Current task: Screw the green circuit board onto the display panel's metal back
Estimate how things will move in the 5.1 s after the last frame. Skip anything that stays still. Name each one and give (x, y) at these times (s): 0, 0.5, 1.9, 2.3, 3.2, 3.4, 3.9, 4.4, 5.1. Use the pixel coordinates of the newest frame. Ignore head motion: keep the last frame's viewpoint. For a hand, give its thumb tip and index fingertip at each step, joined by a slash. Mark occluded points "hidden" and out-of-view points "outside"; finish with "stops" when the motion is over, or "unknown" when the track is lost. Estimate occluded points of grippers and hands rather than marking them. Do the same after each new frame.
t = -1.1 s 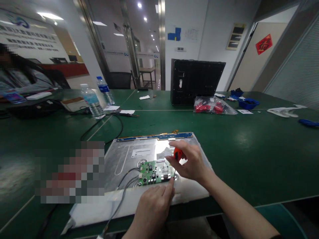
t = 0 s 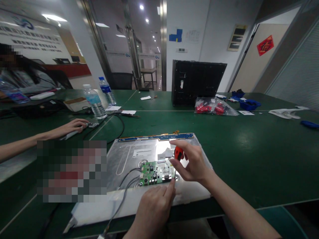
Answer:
right hand: (172, 160)/(169, 146) (173, 158)/(171, 147) (173, 157)/(171, 146) (178, 156)/(170, 143) (178, 157)/(171, 145) (173, 157)/(173, 149) (174, 157)/(174, 151) (173, 158)/(172, 149) (176, 162)/(170, 151)

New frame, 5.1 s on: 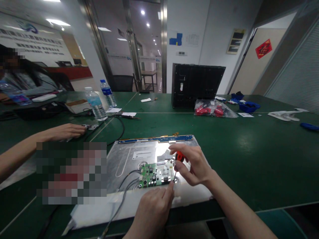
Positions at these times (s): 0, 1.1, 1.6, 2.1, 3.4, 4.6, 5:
right hand: (176, 164)/(169, 153) (176, 163)/(170, 154) (177, 163)/(171, 156) (175, 165)/(169, 155) (170, 162)/(173, 157) (164, 159)/(179, 159) (165, 162)/(179, 160)

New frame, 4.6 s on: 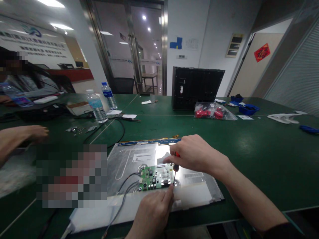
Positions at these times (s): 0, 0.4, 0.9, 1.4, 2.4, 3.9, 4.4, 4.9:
left hand: (169, 198)/(173, 188) (170, 197)/(173, 188) (168, 198)/(173, 188) (169, 198)/(173, 188) (167, 196)/(173, 188) (168, 197)/(173, 188) (168, 189)/(170, 189) (170, 185)/(173, 183)
right hand: (164, 162)/(179, 161) (165, 164)/(179, 163) (164, 165)/(177, 161) (166, 164)/(177, 161) (169, 162)/(174, 158) (175, 162)/(171, 155) (175, 166)/(169, 157) (171, 167)/(171, 157)

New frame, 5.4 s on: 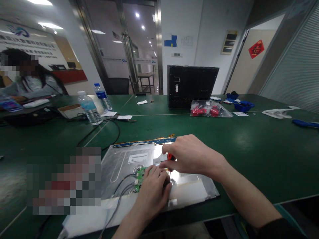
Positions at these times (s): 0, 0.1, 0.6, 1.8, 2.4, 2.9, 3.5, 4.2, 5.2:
orange-handled screwdriver: (170, 161) (170, 161) (169, 163) (170, 162) (170, 162) (171, 161) (171, 161) (171, 160) (179, 149)
right hand: (163, 165)/(169, 158) (165, 164)/(167, 159) (166, 166)/(166, 161) (168, 165)/(164, 157) (164, 168)/(165, 160) (165, 166)/(166, 157) (166, 163)/(166, 155) (170, 162)/(165, 155) (176, 153)/(172, 142)

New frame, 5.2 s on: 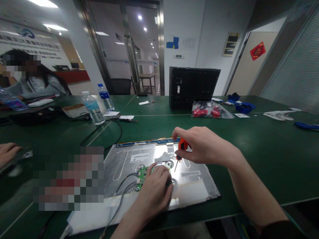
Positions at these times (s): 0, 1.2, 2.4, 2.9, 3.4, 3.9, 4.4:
orange-handled screwdriver: (181, 149) (195, 183) (224, 158) (234, 146) (222, 146) (222, 142) (241, 152)
metal-backed display panel with green circuit board: (146, 175) (149, 173) (206, 164) (216, 159) (229, 155) (233, 153) (236, 150)
left hand: (169, 185)/(172, 184) (102, 218)/(111, 197) (169, 204)/(179, 188) (189, 197)/(194, 180) (208, 188)/(208, 172) (216, 184)/(213, 169) (220, 181)/(218, 167)
right hand: (178, 153)/(175, 142) (190, 179)/(189, 171) (220, 156)/(220, 159) (235, 144)/(233, 147) (217, 149)/(217, 150) (219, 144)/(217, 144) (236, 156)/(236, 158)

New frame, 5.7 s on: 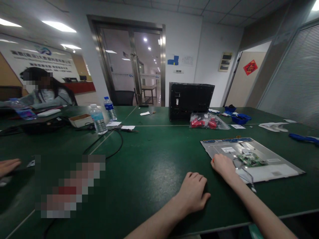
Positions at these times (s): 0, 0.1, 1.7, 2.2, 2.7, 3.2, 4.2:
orange-handled screwdriver: hidden hidden (180, 200) (169, 217) outside (198, 208) (181, 196)
metal-backed display panel with green circuit board: (244, 157) (250, 156) (220, 175) (184, 191) (163, 193) (151, 195) (150, 193)
left hand: (211, 197)/(208, 186) (210, 201)/(207, 190) (161, 194)/(165, 183) (162, 186)/(157, 171) (137, 190)/(139, 171) (125, 190)/(131, 172) (136, 183)/(139, 190)
right hand: (212, 160)/(215, 162) (219, 159)/(221, 161) (176, 199)/(182, 184) unknown

